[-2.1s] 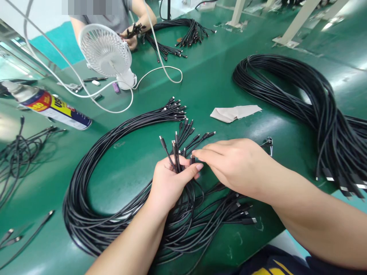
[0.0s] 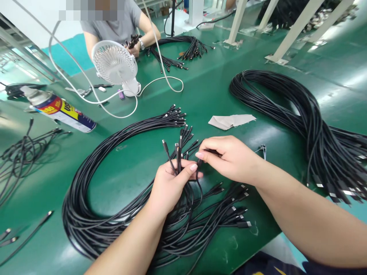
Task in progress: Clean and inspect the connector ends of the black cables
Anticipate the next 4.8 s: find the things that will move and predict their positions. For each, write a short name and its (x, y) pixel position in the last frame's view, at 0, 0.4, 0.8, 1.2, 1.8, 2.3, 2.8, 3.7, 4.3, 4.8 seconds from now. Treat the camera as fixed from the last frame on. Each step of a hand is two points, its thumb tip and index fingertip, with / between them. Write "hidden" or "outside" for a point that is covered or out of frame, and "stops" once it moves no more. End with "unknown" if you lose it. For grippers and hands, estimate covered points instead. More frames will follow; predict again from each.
bunch of black USB cables: (179, 167) (183, 166) (191, 170) (185, 164) (186, 165) (183, 164) stops
thin black scraping tool: (213, 152) (209, 148) (213, 145) (212, 151) (209, 156) (210, 151) (259, 154) (266, 152) (269, 149) (267, 151)
left hand: (200, 166)/(195, 167) (199, 165)/(201, 171) (205, 172)/(210, 171) (196, 163)/(204, 166) (199, 163)/(207, 173) (193, 162)/(203, 172) (195, 163)/(204, 172) (198, 162)/(203, 171) stops
right hand: (197, 153)/(205, 163) (196, 147)/(204, 157) (196, 146)/(193, 146) (190, 159)/(199, 163) (187, 160)/(201, 167) (204, 152)/(202, 154) (206, 160)/(197, 162) stops

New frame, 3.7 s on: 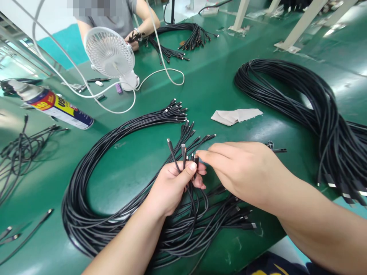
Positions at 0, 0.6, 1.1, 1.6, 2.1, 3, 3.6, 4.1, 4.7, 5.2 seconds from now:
bunch of black USB cables: (184, 163) (183, 163) (184, 164) (184, 163) (187, 166) (173, 168) stops
thin black scraping tool: (279, 150) (282, 147) (279, 150) (278, 151) (216, 159) (201, 155) (267, 154) (273, 153) (279, 152) (275, 155)
left hand: (201, 162)/(206, 171) (200, 161)/(206, 171) (199, 160)/(207, 171) (199, 161)/(207, 171) (204, 165)/(210, 176) (199, 164)/(195, 173) stops
right hand: (212, 159)/(200, 160) (214, 158)/(200, 158) (212, 159)/(199, 160) (211, 159)/(199, 159) (200, 160)/(201, 169) (206, 155)/(201, 160) (205, 160)/(196, 158) (208, 160)/(197, 159) (212, 160)/(198, 158) (209, 160)/(198, 161)

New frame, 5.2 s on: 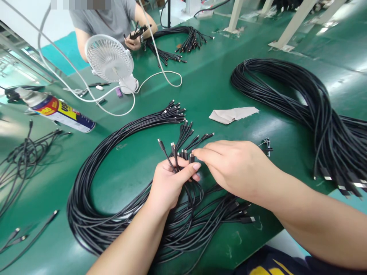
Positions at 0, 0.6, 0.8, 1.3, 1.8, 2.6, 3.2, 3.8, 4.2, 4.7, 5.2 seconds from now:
bunch of black USB cables: (176, 166) (176, 165) (176, 165) (176, 166) (180, 168) (180, 168) (177, 160) (186, 167) (184, 166) (181, 162) (178, 163)
thin black scraping tool: (268, 150) (268, 150) (268, 150) (268, 150) (216, 144) (216, 153) (215, 143) (211, 153) (213, 152) (209, 147) (266, 153)
left hand: (200, 163)/(193, 170) (200, 163)/(193, 170) (200, 163)/(193, 170) (200, 163)/(194, 170) (205, 169)/(194, 171) (204, 168)/(194, 170) (191, 156)/(194, 159) (204, 165)/(206, 176) (204, 165)/(207, 171) (197, 162)/(205, 166) (198, 161)/(204, 164)
right hand: (207, 157)/(197, 158) (207, 157)/(197, 157) (206, 158)/(195, 157) (206, 156)/(197, 157) (201, 146)/(203, 155) (202, 154)/(201, 162) (201, 144)/(211, 152) (193, 154)/(193, 160) (196, 152)/(205, 166) (206, 149)/(202, 153) (207, 155)/(198, 156)

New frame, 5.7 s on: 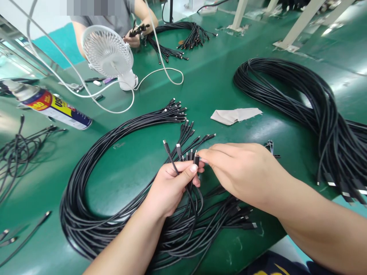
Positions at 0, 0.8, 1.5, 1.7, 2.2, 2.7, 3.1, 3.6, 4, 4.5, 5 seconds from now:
bunch of black USB cables: (178, 167) (180, 166) (183, 169) (187, 170) (174, 167) (172, 169) (172, 170) (172, 170) (172, 171) (173, 169) (177, 171)
thin black scraping tool: (276, 157) (291, 156) (218, 158) (214, 154) (203, 147) (266, 165) (267, 167) (271, 166) (276, 164) (278, 162) (215, 154)
left hand: (203, 165)/(206, 166) (203, 165)/(206, 171) (204, 167)/(208, 178) (205, 169)/(212, 178) (200, 164)/(198, 170) (199, 165)/(197, 162) (199, 164)/(197, 165) (199, 165)/(197, 165) (200, 165)/(197, 166) (200, 165)/(198, 167) (204, 168)/(201, 168)
right hand: (213, 158)/(200, 159) (217, 158)/(200, 155) (202, 158)/(202, 167) (202, 159)/(209, 173) (208, 147)/(202, 149) (206, 161)/(197, 163) (206, 161)/(198, 163) (209, 162)/(197, 157) (210, 162)/(195, 153) (213, 160)/(196, 152) (203, 155)/(204, 165)

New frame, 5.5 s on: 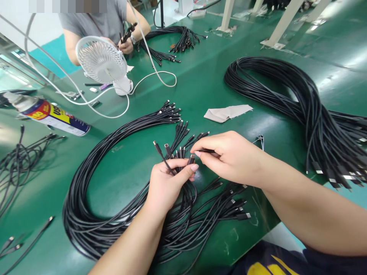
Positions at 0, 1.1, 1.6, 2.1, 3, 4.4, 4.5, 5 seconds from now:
thin black scraping tool: (209, 152) (204, 152) (206, 153) (207, 152) (253, 158) (257, 159) stops

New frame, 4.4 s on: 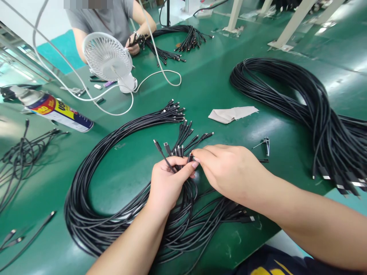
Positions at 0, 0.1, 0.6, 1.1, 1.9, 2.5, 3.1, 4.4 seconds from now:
right hand: (204, 160)/(198, 161) (203, 161)/(197, 161) (205, 161)/(199, 162) (205, 153)/(197, 154) (205, 158)/(200, 159) (204, 159)/(195, 159) stops

